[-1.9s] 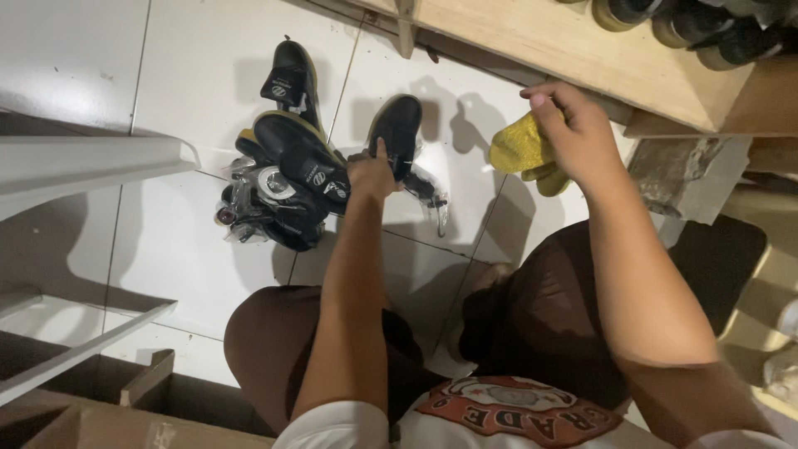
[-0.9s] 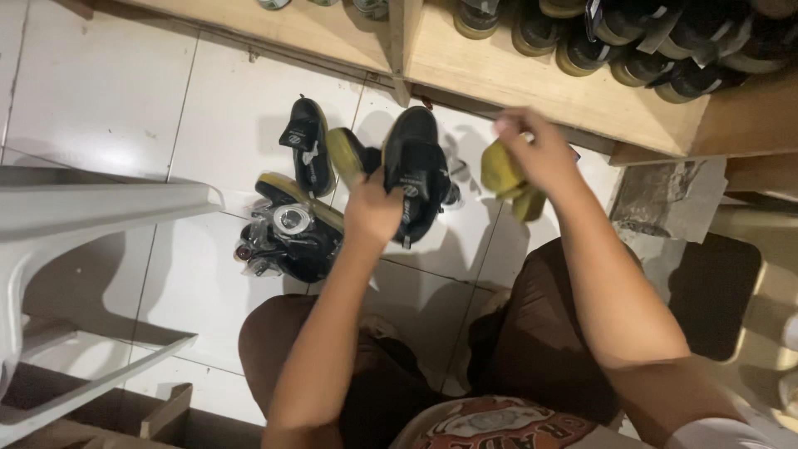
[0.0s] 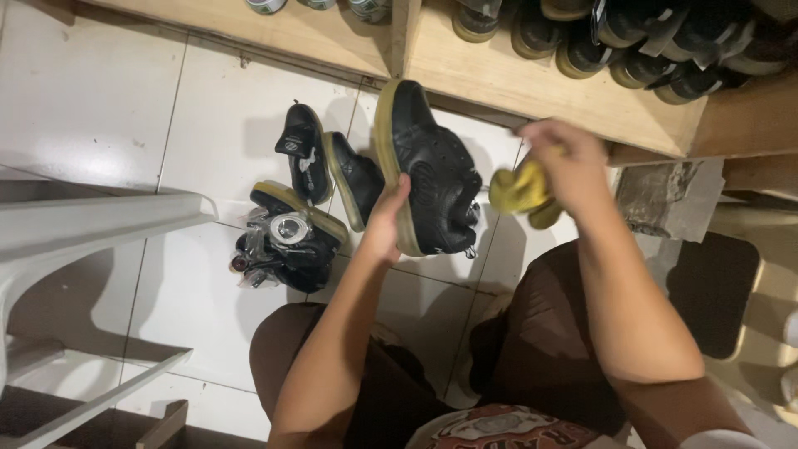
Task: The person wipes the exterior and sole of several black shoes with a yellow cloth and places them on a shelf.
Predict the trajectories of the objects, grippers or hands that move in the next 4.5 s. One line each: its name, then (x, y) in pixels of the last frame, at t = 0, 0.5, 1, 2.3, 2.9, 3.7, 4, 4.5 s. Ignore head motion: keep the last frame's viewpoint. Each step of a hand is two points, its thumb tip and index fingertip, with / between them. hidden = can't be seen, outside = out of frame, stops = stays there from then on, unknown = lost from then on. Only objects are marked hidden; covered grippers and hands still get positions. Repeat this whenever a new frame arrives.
yellow cloth: (524, 190) (416, 181) (527, 133) (511, 118) (495, 139) (436, 184) (483, 158) (486, 264)
black shoe with gum sole: (426, 168) (424, 181) (459, 209) (449, 228) (403, 176) (390, 153) (392, 165) (403, 188)
left hand: (419, 168)/(419, 168) (425, 188)/(429, 175) (433, 217)/(423, 211) (404, 230)/(429, 232) (354, 179)/(404, 172) (367, 175)/(421, 161) (353, 180)/(402, 162) (355, 188)/(406, 176)
right hand: (522, 142)/(515, 137) (425, 226)/(414, 187) (544, 125)/(547, 93) (542, 107)/(532, 94) (529, 132)/(523, 129) (434, 243)/(422, 231) (535, 159)/(518, 135) (461, 233)/(459, 171)

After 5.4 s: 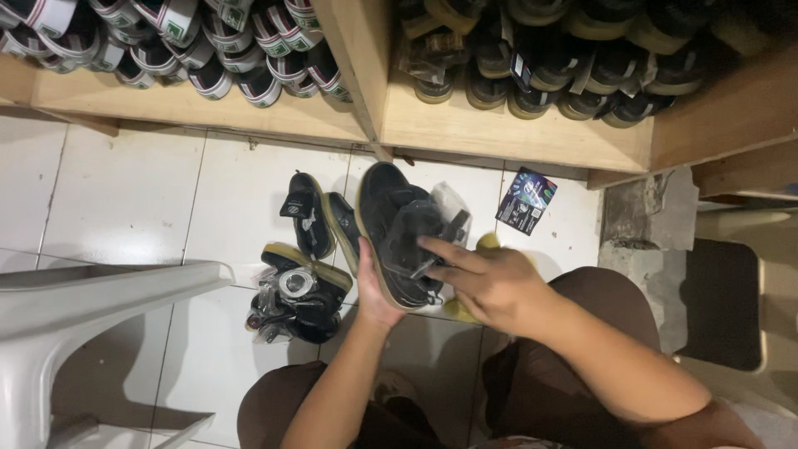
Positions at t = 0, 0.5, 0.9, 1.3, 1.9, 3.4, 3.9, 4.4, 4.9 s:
yellow cloth: (480, 277) (483, 277) (453, 327) (538, 259) (488, 8) (442, 253) (463, 281) (467, 282) (450, 267)
black shoe with gum sole: (399, 234) (392, 237) (399, 225) (490, 122) outside hidden hidden hidden hidden
left hand: (362, 244)/(412, 232) (350, 244)/(409, 235) (366, 239)/(412, 217) (431, 136)/(449, 151) outside outside (327, 241)/(315, 234) (332, 280)/(322, 315) (295, 286)/(312, 290)
right hand: (462, 287)/(435, 284) (517, 255)/(506, 251) (425, 307)/(433, 267) (517, 226)/(548, 190) outside (425, 220)/(413, 212) (434, 257)/(429, 249) (439, 261)/(433, 253) (435, 233)/(426, 225)

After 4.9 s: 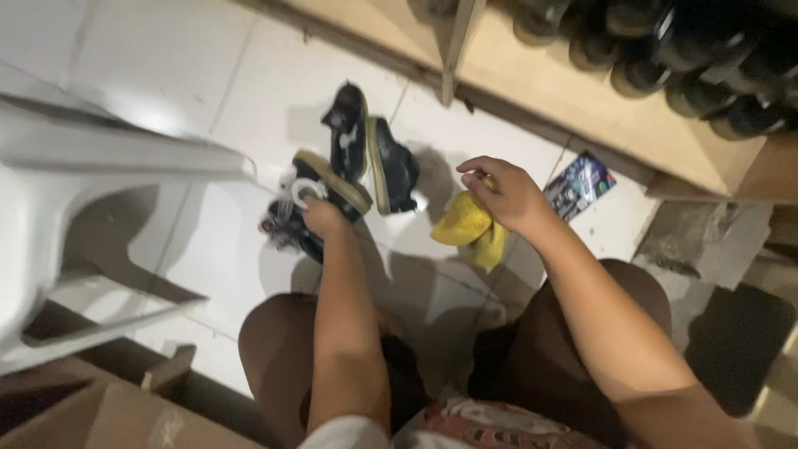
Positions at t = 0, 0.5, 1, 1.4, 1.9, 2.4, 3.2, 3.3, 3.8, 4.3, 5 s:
yellow cloth: (471, 227) (454, 131) (458, 140) (466, 139) (443, 199) (469, 209) (601, 98) (546, 150) (551, 148) (551, 167) (474, 193)
black shoe with gum sole: (324, 193) (370, 150) (441, 174) (426, 189) (416, 147) (394, 115) (504, 170) (509, 174) (525, 170) (536, 185) (436, 144)
left hand: (304, 198)/(320, 209) (341, 188)/(348, 181) (403, 193)/(408, 226) (390, 198)/(407, 228) (368, 170)/(388, 174) (330, 159)/(356, 150) (441, 220)/(424, 223) (442, 226)/(425, 229) (436, 239)/(412, 241) (424, 243)/(407, 252) (387, 202)/(409, 191)
right hand: (468, 186)/(461, 176) (516, 139)/(497, 129) (455, 173)/(452, 157) (450, 188)/(441, 157) (409, 259)/(390, 225) (491, 174)/(478, 164) (604, 161)/(600, 132) (495, 176)/(494, 175) (576, 143)/(543, 156) (600, 144)/(577, 152) (479, 192)/(489, 176)

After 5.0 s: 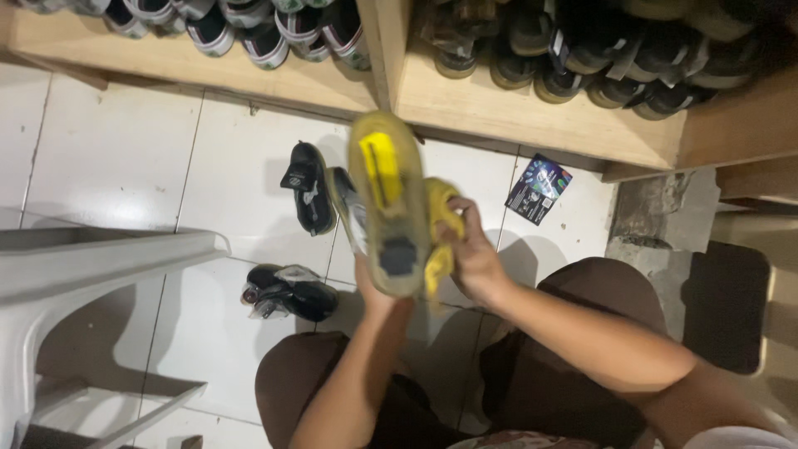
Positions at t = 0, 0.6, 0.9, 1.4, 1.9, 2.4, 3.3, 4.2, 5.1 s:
yellow cloth: (440, 231) (437, 204) (411, 266) (423, 222) (433, 270) (446, 231) (442, 267) (453, 282) (438, 280)
black shoe with gum sole: (387, 202) (350, 193) (366, 185) (357, 179) (354, 203) (391, 149) (390, 170) (403, 164) (416, 169)
left hand: (362, 254)/(382, 237) (313, 229)/(328, 220) (320, 233)/(345, 225) (372, 236)/(377, 233) (394, 237)/(392, 256) (364, 216)/(332, 207) (433, 250)/(395, 213) (449, 245)/(434, 218) (400, 249)/(360, 202)
right hand: (444, 229)/(450, 211) (448, 208)/(450, 181) (426, 247)/(409, 228) (410, 285)/(405, 204) (392, 244)/(406, 193) (428, 205)/(452, 153) (428, 217)/(433, 190) (434, 234)/(431, 233) (435, 246)/(423, 240)

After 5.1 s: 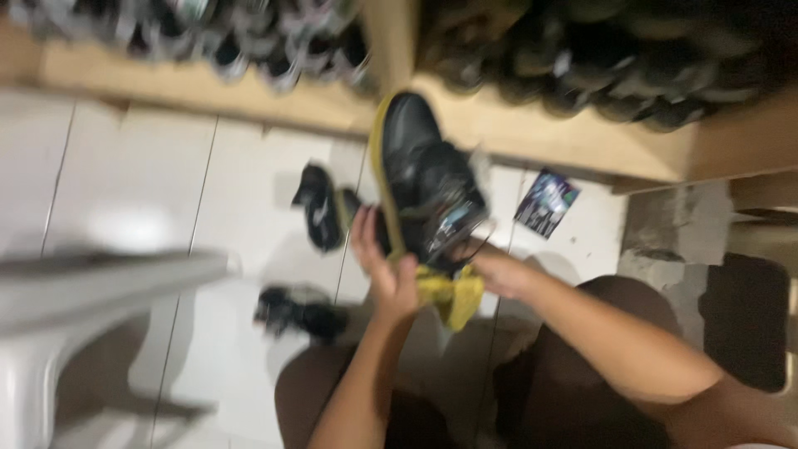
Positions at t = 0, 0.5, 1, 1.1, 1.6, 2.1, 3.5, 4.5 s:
yellow cloth: (449, 294) (491, 283) (634, 252) (670, 244) (740, 61) (701, 62) (751, 224) (698, 124)
black shoe with gum sole: (424, 185) (451, 186) (637, 158) (711, 132) outside outside outside hidden
colorful printed card tag: (546, 203) (546, 203) (546, 203) (546, 203) (546, 203) (546, 203) (735, 149) hidden
left hand: (411, 264)/(371, 219) (381, 116)/(310, 79) outside outside outside outside unknown
right hand: (444, 260)/(432, 254) (488, 252)/(475, 224) (670, 232)/(643, 220) (745, 198)/(695, 189) outside (726, 33)/outside (788, 186)/(778, 168) (548, 159)/(536, 152)

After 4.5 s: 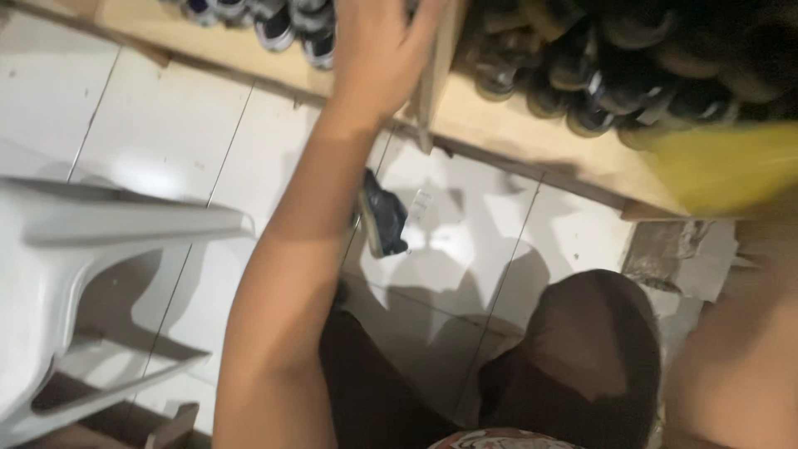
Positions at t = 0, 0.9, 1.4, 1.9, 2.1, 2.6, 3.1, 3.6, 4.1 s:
yellow cloth: (717, 165) (514, 167) (437, 212) (472, 189) (508, 177) (466, 242) (465, 247) (434, 236) (510, 168)
black shoe with gum sole: (383, 216) (396, 195) (446, 217) (460, 253) (480, 263) (352, 187) (417, 203) (398, 210) (420, 237)
right hand: (565, 175)/(555, 167) (525, 213)/(535, 155) (442, 246)/(448, 206) (480, 217)/(498, 170) (508, 193)/(516, 150) (454, 253)/(436, 227) (472, 258)/(452, 237) (434, 261)/(431, 256) (494, 207)/(516, 167)

